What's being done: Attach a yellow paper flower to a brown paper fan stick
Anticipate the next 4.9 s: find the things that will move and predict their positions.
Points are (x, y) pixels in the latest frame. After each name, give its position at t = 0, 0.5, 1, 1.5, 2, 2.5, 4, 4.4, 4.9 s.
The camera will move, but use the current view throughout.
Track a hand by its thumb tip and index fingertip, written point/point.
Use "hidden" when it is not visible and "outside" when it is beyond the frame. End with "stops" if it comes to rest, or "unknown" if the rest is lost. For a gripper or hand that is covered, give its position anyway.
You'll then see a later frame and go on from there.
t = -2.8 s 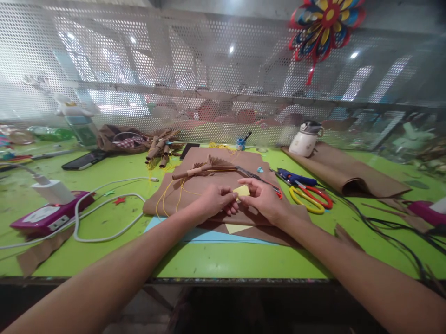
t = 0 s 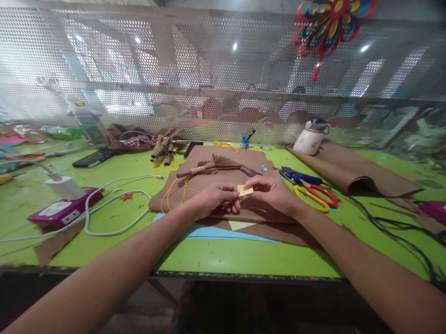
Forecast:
left hand: (242, 195)/(241, 201) (244, 198)/(243, 206) (245, 199)/(242, 206) (247, 201)/(245, 209) (249, 200)/(245, 209) (250, 200)/(243, 211) (246, 196)/(243, 205) stops

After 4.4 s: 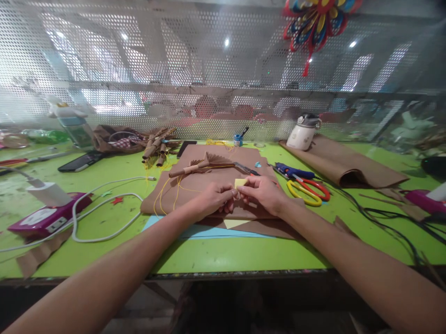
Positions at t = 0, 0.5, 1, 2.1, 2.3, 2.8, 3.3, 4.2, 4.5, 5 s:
right hand: (237, 189)/(241, 192) (236, 189)/(238, 190) (238, 190)/(243, 193) (241, 184)/(244, 194) (241, 186)/(239, 190) (241, 188)/(237, 188) (243, 188)/(236, 184) stops

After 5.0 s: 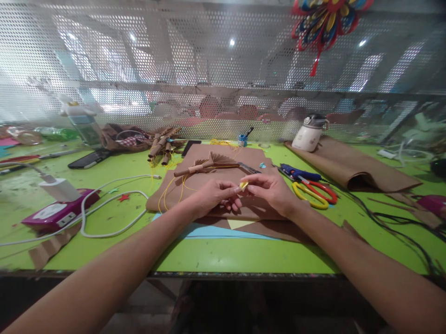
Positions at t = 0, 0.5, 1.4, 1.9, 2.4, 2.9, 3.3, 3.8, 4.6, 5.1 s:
small yellow paper piece: (244, 186) (244, 185) (244, 194) (245, 198) (244, 197) (244, 194) (247, 193) stops
left hand: (243, 189)/(244, 198) (245, 192)/(245, 201) (242, 194)/(240, 200) (244, 201)/(241, 207) (249, 201)/(246, 210) (246, 197)/(245, 207) (247, 197)/(244, 207) (248, 196)/(246, 206) (249, 197)/(245, 208) (249, 195)/(250, 201)
right hand: (248, 189)/(241, 182) (248, 186)/(243, 184) (250, 200)/(241, 192) (247, 200)/(243, 198) (244, 196)/(246, 193) (246, 194)/(248, 188) (246, 192)/(249, 187) (245, 191)/(248, 187) (246, 190)/(245, 188) (247, 188)/(250, 185)

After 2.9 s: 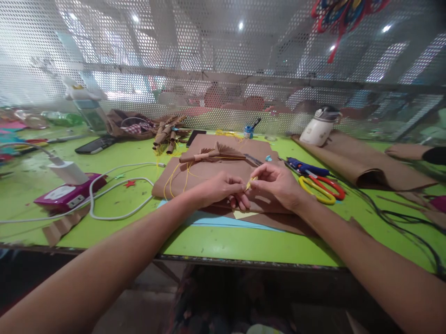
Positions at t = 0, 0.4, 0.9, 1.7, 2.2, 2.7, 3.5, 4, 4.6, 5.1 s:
left hand: (251, 187)/(250, 198) (253, 188)/(249, 198) (253, 186)/(250, 196) (254, 188)/(250, 198) (255, 186)/(255, 192) (253, 185)/(252, 194) (251, 184)/(246, 194) (251, 185)/(249, 192) (250, 183)/(246, 187) (249, 182)/(245, 187)
right hand: (251, 184)/(254, 179) (252, 182)/(255, 177) (251, 182)/(254, 177) (252, 181)/(250, 179) (253, 178)/(256, 176) (251, 180)/(249, 176) (253, 178)/(251, 175) (251, 179)/(250, 176) (253, 173)/(249, 174) (254, 174)/(252, 180)

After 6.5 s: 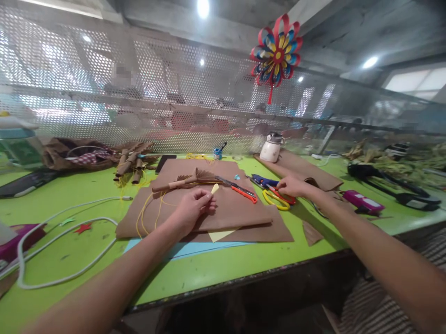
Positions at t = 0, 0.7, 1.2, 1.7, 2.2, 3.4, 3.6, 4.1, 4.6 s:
small yellow paper piece: (215, 188) (209, 185) (195, 178) (193, 170) (202, 171) (205, 174) stops
scissors with yellow and red handles: (273, 193) (281, 190) (247, 199) (226, 198) hidden (222, 205) (222, 205) (224, 206) (227, 206)
left hand: (214, 195)/(212, 198) (209, 193)/(207, 194) (196, 185)/(195, 187) (193, 178)/(194, 180) (204, 179)/(203, 182) (207, 180)/(206, 183) stops
right hand: (280, 191)/(279, 192) (283, 195)/(278, 193) (256, 218)/(241, 200) (220, 207)/(218, 198) unknown

